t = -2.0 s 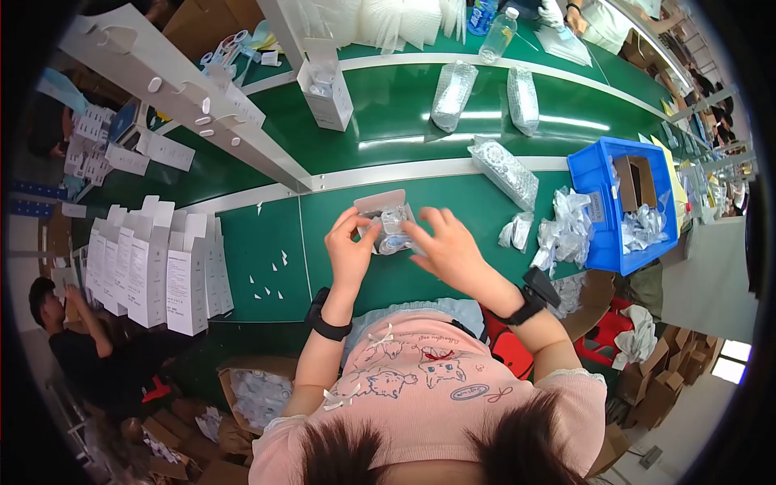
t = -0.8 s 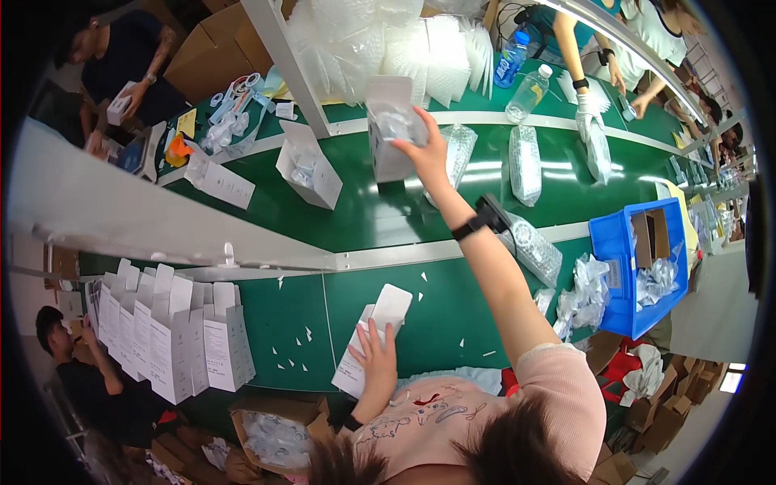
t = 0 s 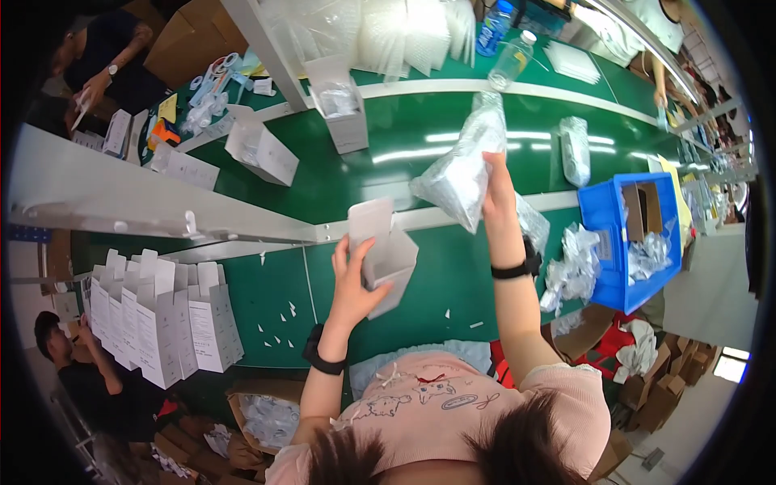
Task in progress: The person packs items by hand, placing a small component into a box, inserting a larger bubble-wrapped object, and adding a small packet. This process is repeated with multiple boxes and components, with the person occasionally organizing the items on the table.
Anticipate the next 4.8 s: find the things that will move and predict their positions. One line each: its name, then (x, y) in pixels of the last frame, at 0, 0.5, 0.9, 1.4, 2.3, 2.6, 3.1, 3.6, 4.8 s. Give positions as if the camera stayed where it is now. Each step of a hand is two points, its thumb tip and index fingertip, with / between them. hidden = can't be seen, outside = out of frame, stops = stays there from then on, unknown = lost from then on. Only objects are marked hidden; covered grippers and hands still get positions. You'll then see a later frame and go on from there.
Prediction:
white carton: (384, 259) (422, 274) (416, 279) (406, 299) (398, 304) (390, 304) (424, 162) (322, 128) (322, 128)
white carton: hidden hidden hidden hidden hidden hidden (214, 325) (333, 308) (386, 249)
bubble-wrapped device: (458, 178) (424, 231) (399, 265) (400, 274) hidden hidden hidden hidden hidden
bubble-wrapped device: (487, 115) (487, 115) (487, 115) (487, 115) (487, 115) (487, 115) (487, 115) (487, 115) (393, 254)
small clear packet: (529, 273) (529, 273) (525, 273) (443, 281) (401, 284) (395, 284) (470, 170) hidden hidden
left hand: (386, 284)/(363, 237) (416, 270)/(386, 253) (403, 280)/(380, 263) (390, 280)/(383, 274) (382, 275)/(376, 272) (380, 280)/(371, 274) (230, 337)/(202, 311) (355, 340)/(334, 305) (399, 277)/(365, 263)
right hand: (477, 154)/(483, 129) (435, 249)/(454, 222) (522, 275)/(536, 263) (455, 279)/(455, 255) (400, 309)/(402, 292) (410, 311)/(402, 294) (445, 192)/(489, 142) (401, 141)/(407, 111) (513, 263)/(526, 245)

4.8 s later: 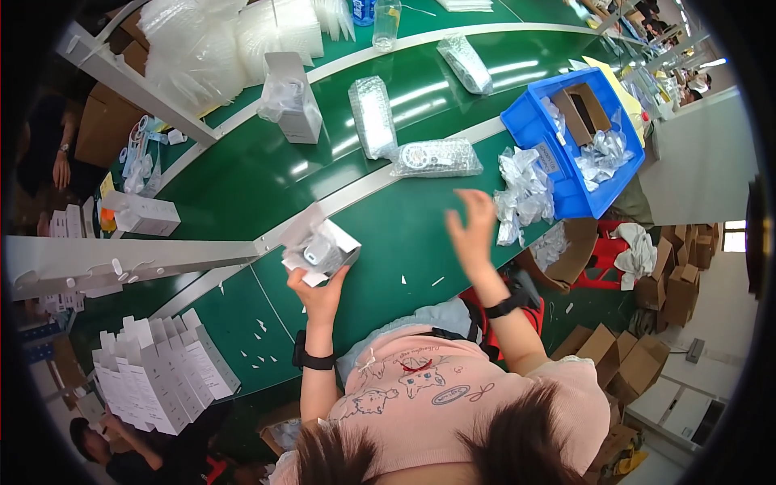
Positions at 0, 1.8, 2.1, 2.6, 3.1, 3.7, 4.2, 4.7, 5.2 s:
white carton: (323, 247) (343, 269) (346, 208) (308, 90) stops
white carton: hidden (205, 349) (228, 360) (303, 332) (300, 317) (329, 271) (313, 272) (313, 290) (302, 298)
bubble-wrapped device: (319, 251) (343, 269) hidden hidden hidden hidden hidden hidden hidden
bubble-wrapped device: (373, 118) (373, 118) (373, 118) (373, 118) (308, 176) (340, 214) (321, 275) (325, 275) hidden
small clear packet: hidden (353, 269) (371, 209) hidden hidden hidden hidden hidden hidden
small clear packet: hidden hidden hidden hidden hidden hidden (516, 200) (356, 261) (331, 277)
left hand: (345, 269)/(305, 268) (235, 359)/(205, 345) (258, 376)/(230, 359) (325, 334)/(283, 312) (328, 324)/(286, 288) (358, 265)/(317, 256) (334, 283)/(295, 273) (314, 268)/(304, 267) (314, 269)/(307, 272)
right hand: (454, 215)/(460, 194) (365, 274)/(355, 231) (374, 231)/(372, 186) (377, 126)/(390, 101) (310, 166)/(315, 131) (355, 216)/(382, 181) (501, 222)/(491, 204) (350, 288)/(335, 285) (353, 290)/(345, 272)

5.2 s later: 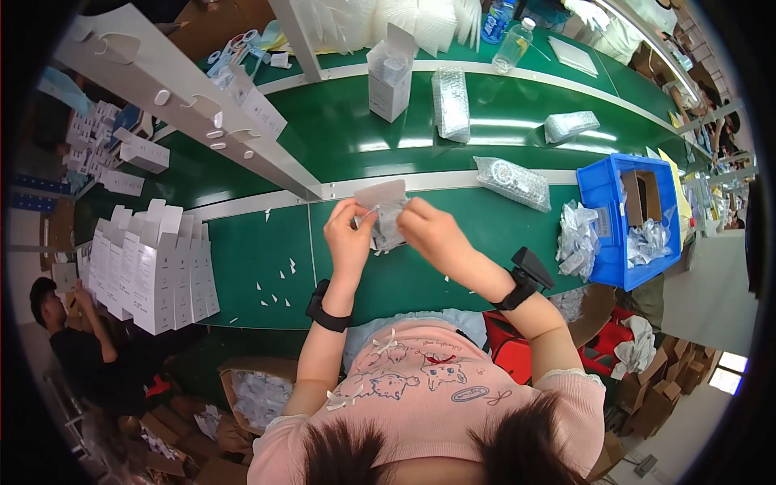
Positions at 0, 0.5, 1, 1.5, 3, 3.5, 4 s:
white carton: (383, 215) (396, 223) (467, 119) (295, 87) stops
white carton: hidden hidden (148, 276) (252, 262) (397, 206) (392, 218) (393, 220)
bubble-wrapped device: (451, 104) (451, 104) (451, 104) (451, 104) (380, 213) (377, 226) (387, 225)
small clear packet: (388, 227) (397, 232) (493, 139) hidden hidden hidden hidden
small clear packet: hidden hidden hidden hidden hidden (529, 207) (415, 249)
left hand: (373, 215)/(364, 215) (380, 225)/(374, 224) (201, 270)/(152, 249) (262, 315)/(235, 275) (407, 236)/(369, 216) (387, 246)/(379, 224) (390, 240)/(391, 225)
right hand: (403, 247)/(403, 228) (408, 263)/(399, 238) (459, 158)/(480, 135) (446, 102)/(465, 76) (517, 208)/(531, 191) (529, 220)/(533, 212) (433, 243)/(411, 241)

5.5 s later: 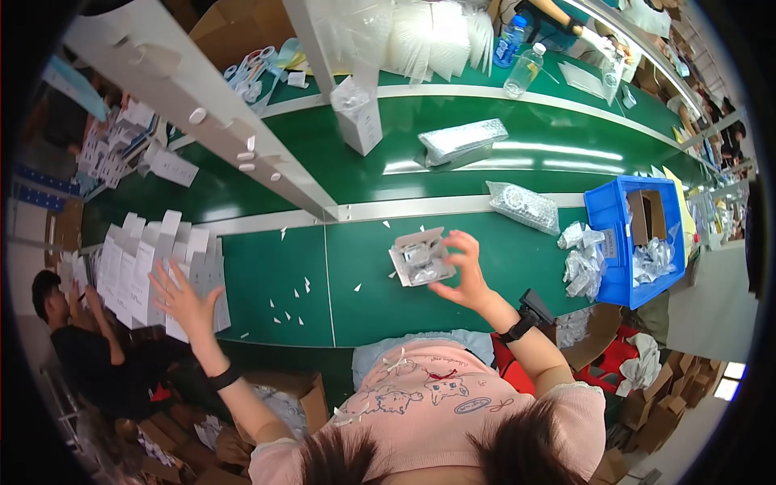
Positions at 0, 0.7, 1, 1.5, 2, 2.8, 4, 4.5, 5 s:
white carton: (421, 257) (534, 94) (393, 97) stops
white carton: hidden (365, 282) (362, 286) (386, 221) (422, 208) (426, 226) (419, 256) (415, 262) (419, 267)
bubble-wrapped device: (462, 141) (462, 141) (462, 141) (422, 149) (485, 199) (444, 220) hidden hidden hidden
small clear packet: hidden hidden hidden hidden hidden hidden (438, 242) (420, 265) (427, 259)
left hand: (210, 285)/(169, 258) (376, 332)/(363, 293) (372, 313)/(352, 274) (392, 268)/(368, 225) (423, 248)/(393, 226) (429, 255)/(393, 233) (393, 252)/(387, 253) (392, 254)/(386, 256) (408, 262)/(401, 262)
right hand: (429, 280)/(437, 251) (518, 110)/(541, 104) (490, 142)/(501, 117) (457, 171)/(451, 147) (461, 212)/(468, 204) (412, 228)/(425, 212) (437, 284)/(417, 275) (431, 284)/(435, 262) (428, 295)/(427, 287)

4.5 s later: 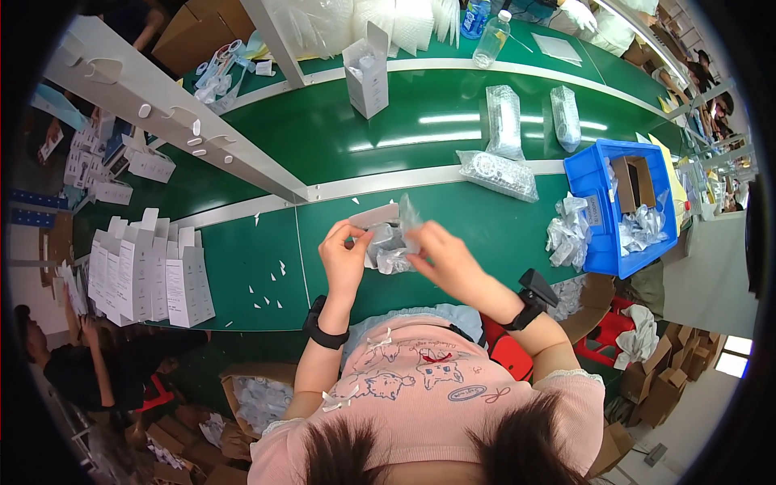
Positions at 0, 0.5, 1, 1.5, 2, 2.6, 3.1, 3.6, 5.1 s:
white carton: (384, 239) (397, 239) (413, 243) (461, 83) hidden hidden (288, 114) stops
white carton: hidden hidden hidden hidden (219, 240) (216, 245) (192, 252) (238, 307) (398, 207)
stack of white cartons: (149, 272) (149, 272) (149, 272) (149, 272) (196, 246) (172, 266) (180, 267) stops
bubble-wrapped device: (503, 119) (503, 119) (503, 119) (503, 119) (503, 119) (503, 119) (503, 119) (503, 119) (424, 165)
small clear packet: (395, 242) (406, 236) (417, 247) hidden hidden hidden hidden hidden hidden
left hand: (368, 233)/(362, 236) (385, 240)/(378, 241) (391, 238)/(386, 235) (220, 372)/(209, 375) (141, 298)/(145, 290) (147, 298)/(154, 289) (117, 334)/(113, 330) (263, 340)/(198, 314) (417, 226)/(385, 203)
right hand: (408, 262)/(410, 239) (410, 274)/(407, 266) (417, 266)/(423, 220) (438, 104)/(471, 81) (309, 241)/(310, 217) (185, 236)/(200, 223) (194, 233)/(200, 228) (286, 302)/(270, 282) (439, 170)/(481, 146)

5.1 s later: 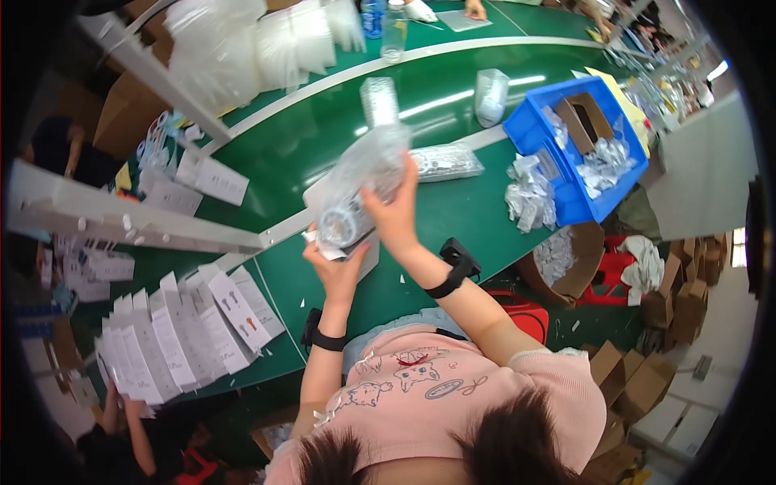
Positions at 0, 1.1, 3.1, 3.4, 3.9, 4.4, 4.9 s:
white carton: (341, 239) (353, 241) (261, 90) stops
white carton: (236, 308) (236, 308) (304, 309) (305, 306) (298, 262) (304, 238) (292, 242)
bubble-wrapped device: (361, 184) (357, 246) hidden hidden hidden hidden hidden
bubble-wrapped device: (380, 104) (380, 104) (380, 104) (267, 157) (288, 148) (260, 195) (247, 250)
small clear packet: hidden (525, 205) (254, 96) stops
left hand: (370, 248)/(330, 238) (355, 259)/(339, 249) (325, 311)/(281, 293) (339, 302)/(296, 282) (337, 280)/(292, 261) (347, 240)/(299, 249) (340, 258)/(291, 265)
right hand: (363, 192)/(397, 152) (522, 207)/(529, 198) (368, 127)/(378, 96) (285, 174)/(295, 134) (331, 158)/(335, 107) (323, 212)/(342, 166) (316, 226)/(297, 209)

